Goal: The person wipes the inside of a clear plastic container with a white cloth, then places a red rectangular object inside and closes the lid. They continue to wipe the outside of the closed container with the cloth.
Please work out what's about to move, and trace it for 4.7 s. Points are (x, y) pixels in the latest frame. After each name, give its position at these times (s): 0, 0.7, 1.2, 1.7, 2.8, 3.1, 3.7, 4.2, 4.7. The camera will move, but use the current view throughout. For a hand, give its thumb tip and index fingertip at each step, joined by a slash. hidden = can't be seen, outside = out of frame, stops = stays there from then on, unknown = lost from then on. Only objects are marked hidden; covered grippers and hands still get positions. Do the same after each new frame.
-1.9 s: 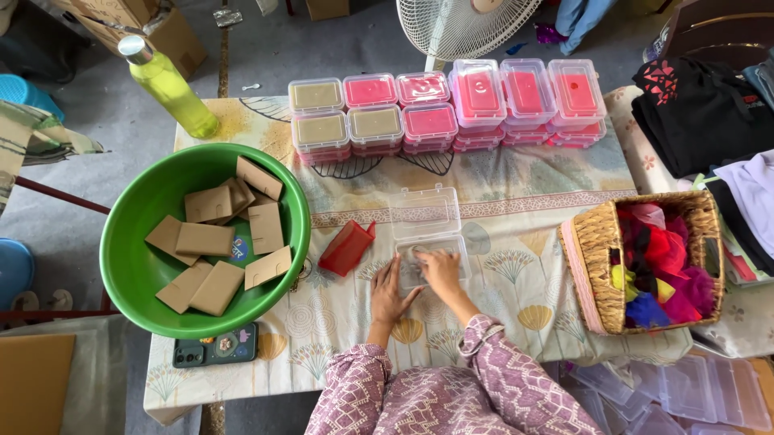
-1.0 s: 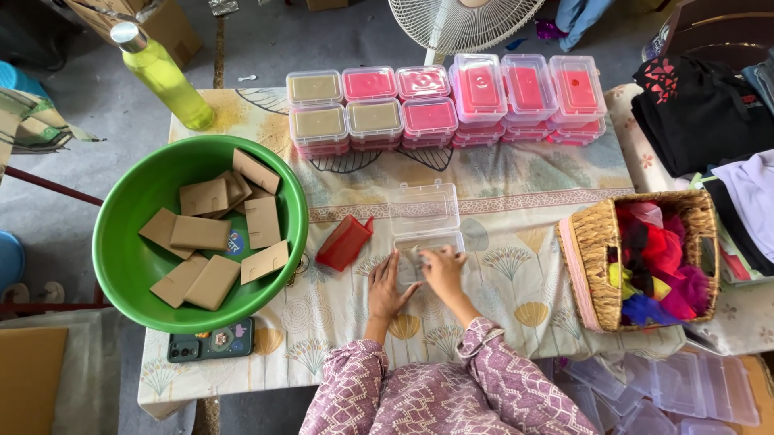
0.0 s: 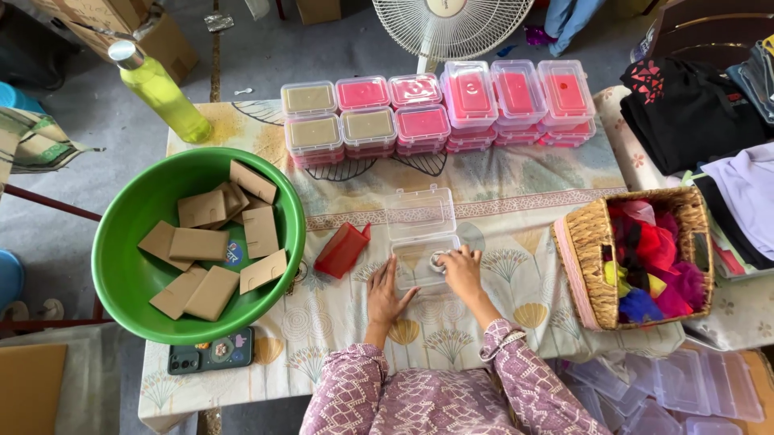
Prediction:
white cloth: (438, 261) (431, 251) (414, 265) (442, 251) (436, 256) (404, 253) (441, 259) (403, 271) (436, 250)
right hand: (442, 268)/(435, 262) (431, 261)/(427, 251) (411, 279)/(412, 266) (441, 258)/(443, 245) (432, 271)/(432, 274) (410, 265)/(403, 251) (440, 264)/(444, 257) (407, 274)/(404, 266) (438, 254)/(436, 246)

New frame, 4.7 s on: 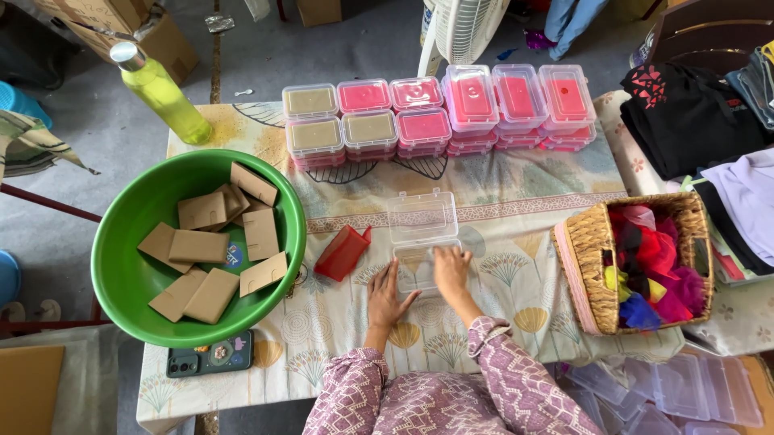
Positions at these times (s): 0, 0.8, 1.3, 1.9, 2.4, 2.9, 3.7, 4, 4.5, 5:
white cloth: (434, 253) (437, 265) (424, 259) (400, 263) (420, 264) (341, 299) (249, 294) stops
red rectangular object: (342, 253) (342, 253) (342, 253) (342, 253) (342, 253) (342, 253) (351, 250) (352, 249) (359, 249) (429, 269)
left hand: (421, 292)/(393, 257) (421, 292)/(393, 258) (416, 289)/(389, 255) (414, 291)/(389, 257) (409, 290)/(383, 256) (349, 302)/(339, 287) (354, 264)/(323, 259) (354, 261)/(324, 260) (348, 256)/(328, 255) (411, 273)/(393, 258)
right hand: (437, 256)/(435, 248) (442, 272)/(441, 258) (429, 268)/(424, 254) (405, 271)/(399, 261) (427, 270)/(419, 269) (430, 276)/(423, 270) (471, 296)/(468, 290) (460, 304)/(459, 293) (442, 301)/(441, 289) (448, 262)/(442, 248)

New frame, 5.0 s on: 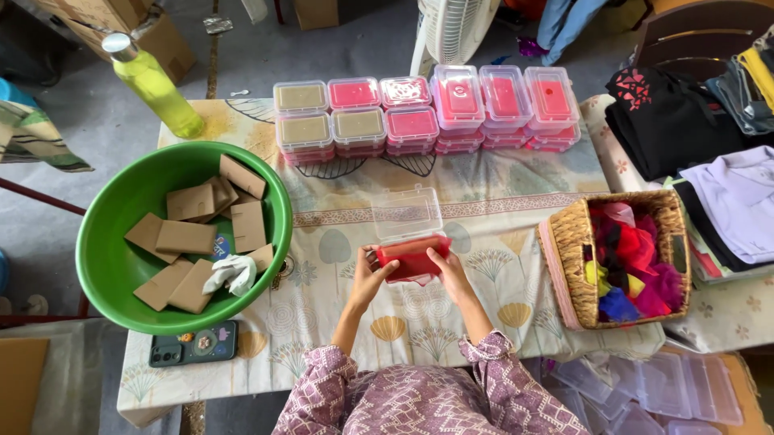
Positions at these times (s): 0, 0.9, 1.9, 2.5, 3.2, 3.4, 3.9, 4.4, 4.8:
left hand: (393, 261)/(377, 247) (402, 258)/(387, 242) (395, 266)/(388, 249) (377, 261)/(369, 243) (387, 270)/(379, 257) (371, 250)/(363, 240) (361, 220)/(378, 230) (386, 261)/(374, 243) (381, 264)/(382, 248)
right hand: (429, 251)/(424, 239) (432, 260)/(435, 241) (427, 259)/(433, 242) (429, 273)/(440, 254) (434, 268)/(439, 257) (440, 269)/(437, 257) (445, 272)/(443, 257) (445, 265)/(444, 256) (436, 269)/(441, 253)

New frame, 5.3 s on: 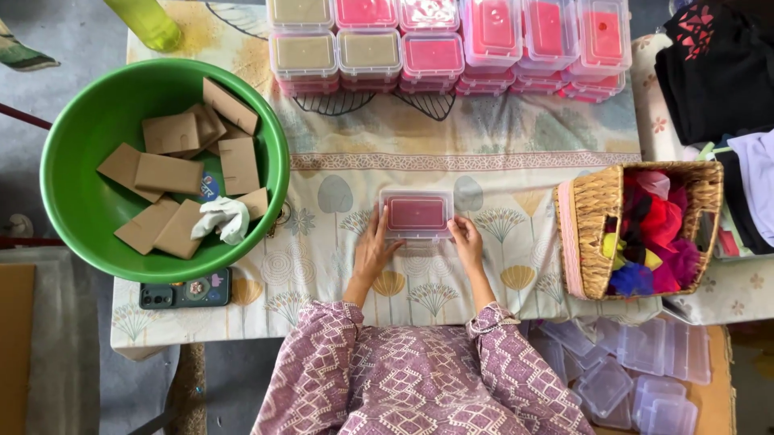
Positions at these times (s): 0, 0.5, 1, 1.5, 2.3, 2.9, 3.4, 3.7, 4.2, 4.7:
clear plastic container with hinged lid: (416, 215) (415, 208) (412, 208) (418, 212) (413, 222) (406, 233) stops
white cloth: (221, 219) (221, 219) (221, 219) (232, 201) (427, 252) (445, 246) (453, 265) (436, 260) (401, 264) (367, 271)
left hand: (405, 245)/(384, 206) (405, 237)/(383, 202) (376, 227)/(353, 191) (241, 192)/(239, 172) (419, 235)/(413, 225) (439, 265)/(426, 228) (415, 266)/(420, 253) (398, 257)/(395, 250) (369, 251)/(376, 238) (364, 263)/(362, 258)
right hand: (451, 222)/(451, 218) (448, 223)/(450, 211) (448, 223)/(450, 213) (451, 226)/(453, 216) (450, 240)/(447, 224) (436, 257)/(439, 242) (475, 253)/(469, 243) (465, 236)/(463, 224) (402, 264)/(399, 242) (380, 269)/(387, 232)

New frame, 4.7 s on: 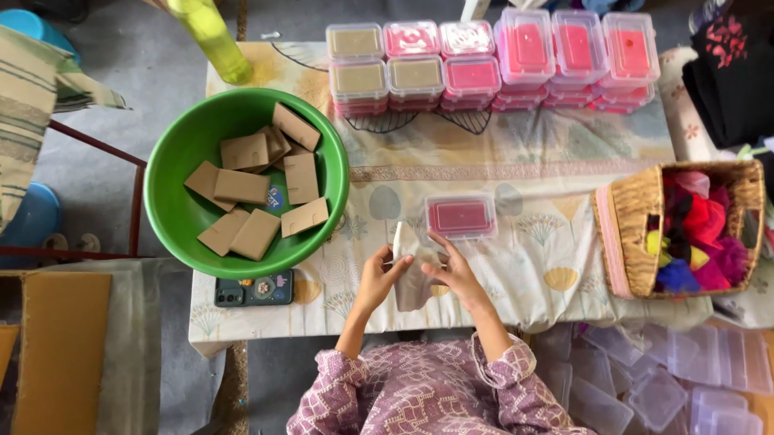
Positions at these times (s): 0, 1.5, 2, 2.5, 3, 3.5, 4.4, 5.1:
clear plastic container with hinged lid: (460, 217) (460, 217) (460, 217) (453, 214) (447, 209) (445, 211) (445, 221) (446, 220)
white cloth: (412, 266) (437, 263) (465, 210) (434, 226) (433, 211) (458, 210) (426, 225) (447, 222)
left hand: (409, 258)/(407, 255) (423, 264)/(409, 238) (404, 257)/(399, 241) (414, 252)/(408, 222) (416, 251)/(411, 224) (413, 248)/(408, 221) stops
right hand: (426, 263)/(429, 231) (466, 243)/(456, 228) (457, 231)/(467, 210) (410, 262)/(425, 218) (406, 239)/(424, 197) (426, 236)/(451, 200) (413, 255)/(415, 228) (419, 258)/(429, 224)

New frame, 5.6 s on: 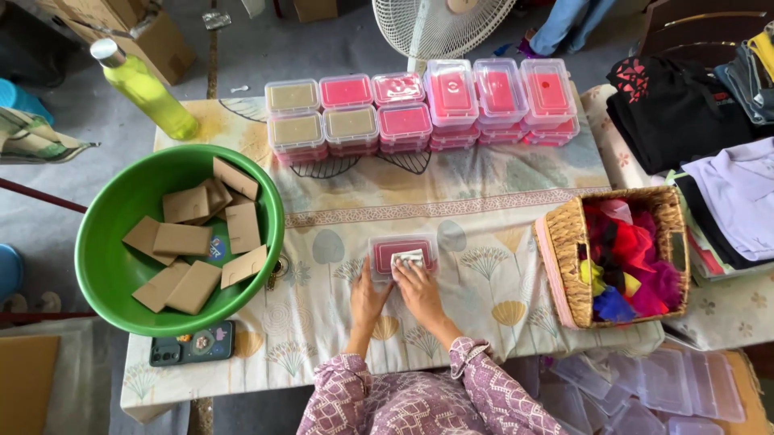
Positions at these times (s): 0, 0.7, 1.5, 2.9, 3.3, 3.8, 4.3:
clear plastic container with hinged lid: (403, 256) (418, 260) stops
white cloth: (408, 260) (423, 259) (439, 249) (409, 253) (434, 251) (433, 253) (411, 256)
left hand: (395, 283)/(366, 254) (405, 289)/(378, 249) stops
right hand: (399, 283)/(395, 264) (418, 271)/(417, 251) (426, 259)/(433, 235) (394, 262)/(401, 236) (427, 262)/(430, 237) (425, 263)/(422, 240) (393, 280)/(391, 254)

